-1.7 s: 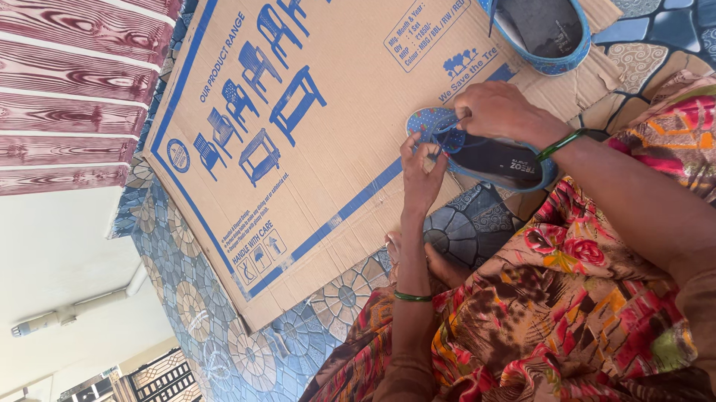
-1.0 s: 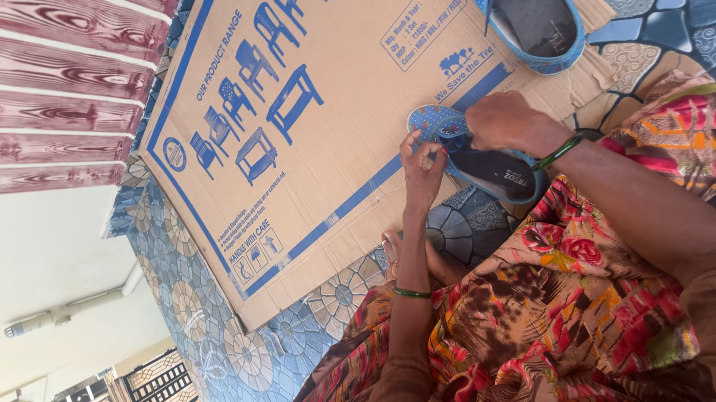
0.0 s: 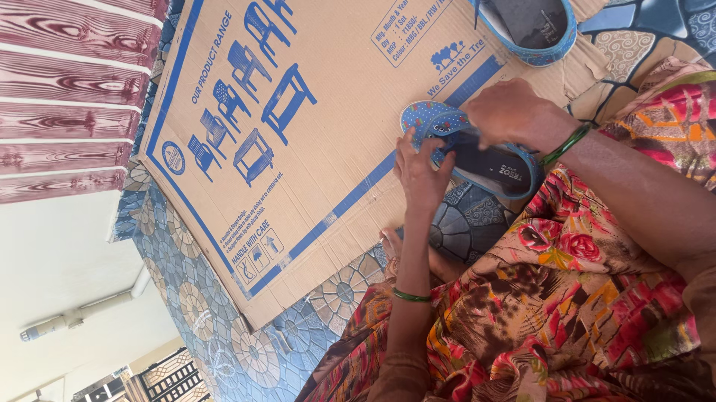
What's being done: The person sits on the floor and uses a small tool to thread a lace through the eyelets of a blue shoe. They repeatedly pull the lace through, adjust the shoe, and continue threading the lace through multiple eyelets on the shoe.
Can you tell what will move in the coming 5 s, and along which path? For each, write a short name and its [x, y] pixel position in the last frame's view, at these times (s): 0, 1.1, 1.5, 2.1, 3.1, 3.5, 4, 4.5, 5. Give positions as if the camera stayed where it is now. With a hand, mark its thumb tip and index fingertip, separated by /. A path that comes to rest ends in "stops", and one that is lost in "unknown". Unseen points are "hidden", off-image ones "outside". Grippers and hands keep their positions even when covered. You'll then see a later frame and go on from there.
blue patterned canvas shoe: [469, 150] [460, 137] [454, 148] [456, 148] [458, 148] [464, 147] [458, 157] [461, 151] [461, 152]
dark navy shoelace: [447, 135] [438, 118] [431, 129] [433, 126] [439, 151] [438, 132] [434, 137] [447, 149] [457, 160]
left hand: [451, 157]/[440, 147] [456, 168]/[448, 157] [432, 170]/[425, 156] [451, 132]/[441, 137] [477, 196]/[470, 196] [441, 168]/[439, 157] [441, 140]/[439, 152] [463, 177]/[455, 183] [472, 185]/[465, 190]
right hand: [483, 144]/[479, 124] [460, 109]/[462, 96] [453, 110]/[453, 102] [462, 121]/[450, 115] [448, 121]/[446, 118] [458, 124]/[452, 118] [457, 136]/[443, 127] [455, 129]/[449, 122] [447, 126]/[446, 124]

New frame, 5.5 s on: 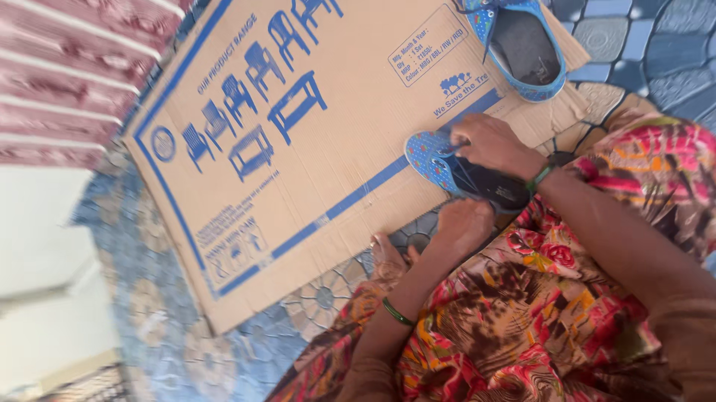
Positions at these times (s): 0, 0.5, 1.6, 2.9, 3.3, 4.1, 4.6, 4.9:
blue patterned canvas shoe: [465, 173] [466, 180] [416, 216] [274, 386] [304, 330] [352, 253] [382, 247] [385, 242]
dark navy shoelace: [459, 175] [446, 164] [391, 192] [291, 370] [290, 322] [354, 254] [404, 227] [415, 230]
left hand: [484, 218]/[479, 223] [436, 178]/[428, 164] [365, 177]/[387, 170] [203, 361]/[264, 363] [254, 300]/[278, 291] [365, 243]/[359, 218] [407, 244]/[405, 215] [407, 244]/[409, 220]
right hand: [458, 152]/[461, 141] [467, 168]/[475, 165] [379, 189]/[389, 184] [304, 364]/[297, 359] [307, 329]/[300, 321] [372, 262]/[354, 255] [422, 240]/[421, 232] [430, 236]/[435, 241]

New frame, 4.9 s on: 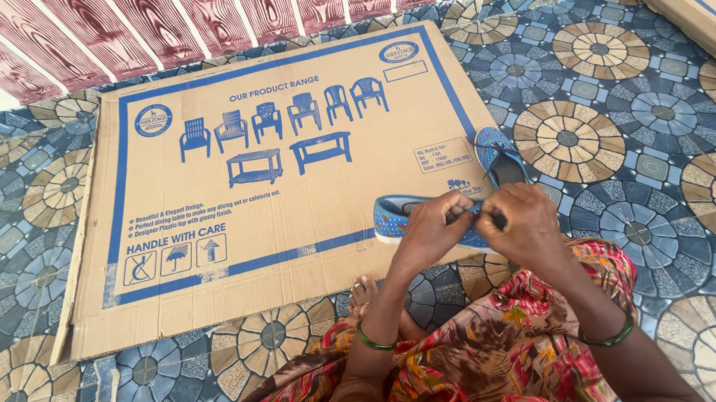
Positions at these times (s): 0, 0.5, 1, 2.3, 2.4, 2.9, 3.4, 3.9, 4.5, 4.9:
blue patterned canvas shoe: [445, 220] [436, 223] [408, 207] [388, 197] [375, 200] [369, 196] [356, 196] [371, 212] [378, 244] [377, 249]
dark navy shoelace: [478, 209] [522, 193] [615, 226] [419, 256] [410, 248] [397, 238] [400, 244] [404, 257] [443, 217] [448, 247]
left hand: [470, 216]/[470, 207] [420, 199]/[425, 199] [389, 184]/[398, 179] [421, 244]/[391, 234] [401, 234]/[371, 226] [383, 234]/[364, 220] [373, 222]/[358, 212] [376, 214]/[368, 219] [381, 224]/[375, 237] [384, 241]/[386, 248]
right hand: [486, 214]/[493, 213] [607, 191]/[607, 196] [660, 234]/[629, 239] [447, 265]/[456, 247] [424, 284]/[443, 261] [407, 241]/[418, 238] [416, 257]/[427, 261] [437, 287]/[431, 287] [481, 181]/[474, 180] [448, 208]/[446, 206]

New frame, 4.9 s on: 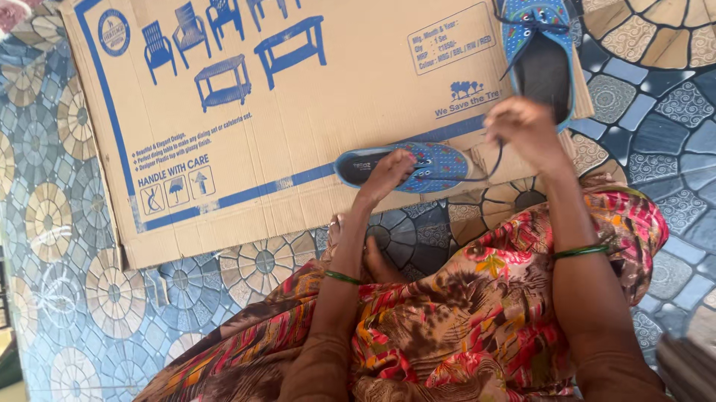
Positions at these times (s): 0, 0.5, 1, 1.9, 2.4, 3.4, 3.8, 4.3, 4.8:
dark navy shoelace: [483, 176] [446, 184] [443, 184] [435, 178] [431, 177] [439, 180] [443, 183] [440, 183] [434, 193]
left hand: [410, 159]/[414, 164] [426, 164]/[428, 159] [426, 162]/[428, 160] [426, 162]/[430, 160] [417, 164]/[419, 164] [425, 177]/[429, 175] [427, 176]/[429, 176] [422, 175]/[421, 177] [403, 169]/[403, 171]
right hand: [492, 121]/[491, 117] [454, 169]/[456, 165] [445, 178]/[453, 174] [441, 178]/[446, 177] [437, 178]/[446, 175] [436, 184]/[441, 178] [444, 181]/[447, 176] [438, 172]/[446, 168] [436, 173]/[439, 168]

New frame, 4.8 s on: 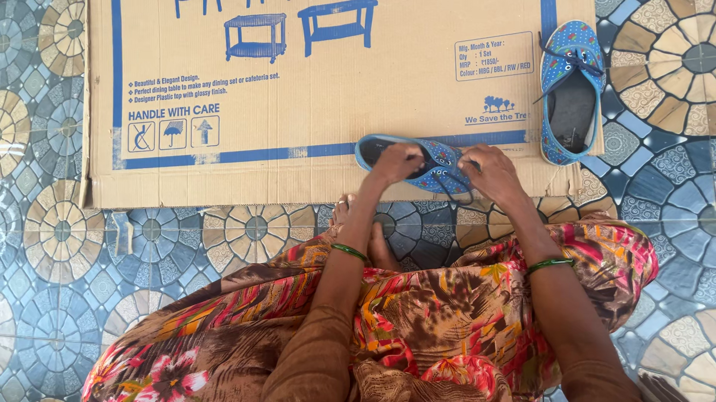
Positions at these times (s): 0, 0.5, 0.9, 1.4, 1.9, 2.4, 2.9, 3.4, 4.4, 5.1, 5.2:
blue patterned canvas shoe: [418, 164] [415, 162] [413, 164] [419, 164] [418, 162] [418, 162] [425, 165] [428, 165] [435, 167] [436, 162] [436, 162]
dark navy shoelace: [447, 189] [411, 148] [394, 133] [429, 131] [472, 155] [482, 155] [493, 170] [501, 155] [491, 166] [498, 154] [495, 155]
left hand: [422, 159]/[421, 161] [380, 127]/[381, 128] [357, 102]/[358, 109] [421, 112]/[424, 116] [470, 138]/[468, 141] [452, 134]/[458, 125] [431, 153]/[436, 133] [411, 148]/[411, 143] [449, 145]/[453, 147] [486, 146]/[499, 133] [478, 146]/[489, 121]
right hand: [459, 168]/[462, 164] [461, 174]/[467, 167] [459, 175]/[465, 167] [453, 172]/[459, 159] [453, 169]/[444, 171] [482, 161]/[472, 168] [547, 163]/[535, 169] [575, 122]/[567, 127] [517, 140]/[516, 137] [510, 149]/[504, 149] [512, 148]/[505, 148]

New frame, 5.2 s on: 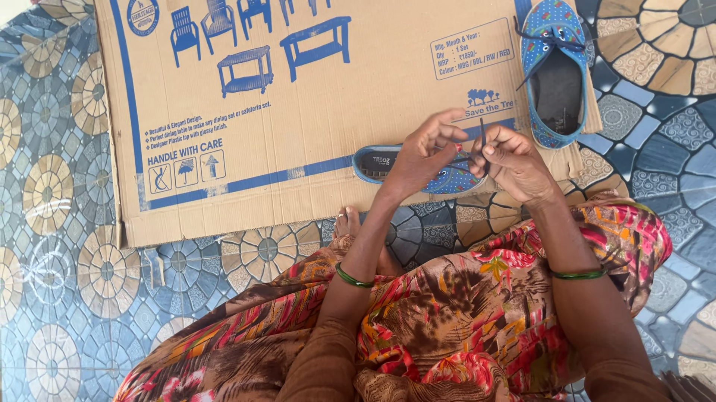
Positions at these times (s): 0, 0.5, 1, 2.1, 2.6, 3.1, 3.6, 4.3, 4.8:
dark navy shoelace: [475, 155] [485, 164] [437, 156] [431, 151] [427, 151] [425, 153] [430, 152] [431, 149] [435, 153]
left hand: [458, 149]/[465, 123] [432, 153]/[437, 160] [420, 151]/[425, 159] [424, 155]/[433, 161] [424, 154]/[433, 161] [423, 155]/[431, 160] [421, 155]/[431, 155] [426, 148]/[434, 145] [423, 161]/[431, 148]
right hand: [490, 146]/[485, 147] [505, 130]/[503, 131] [463, 166]/[463, 161] [454, 162]/[457, 158] [450, 162]/[454, 161] [440, 158]/[446, 157] [445, 160]/[450, 154] [440, 158]/[438, 155] [448, 159]/[448, 154]

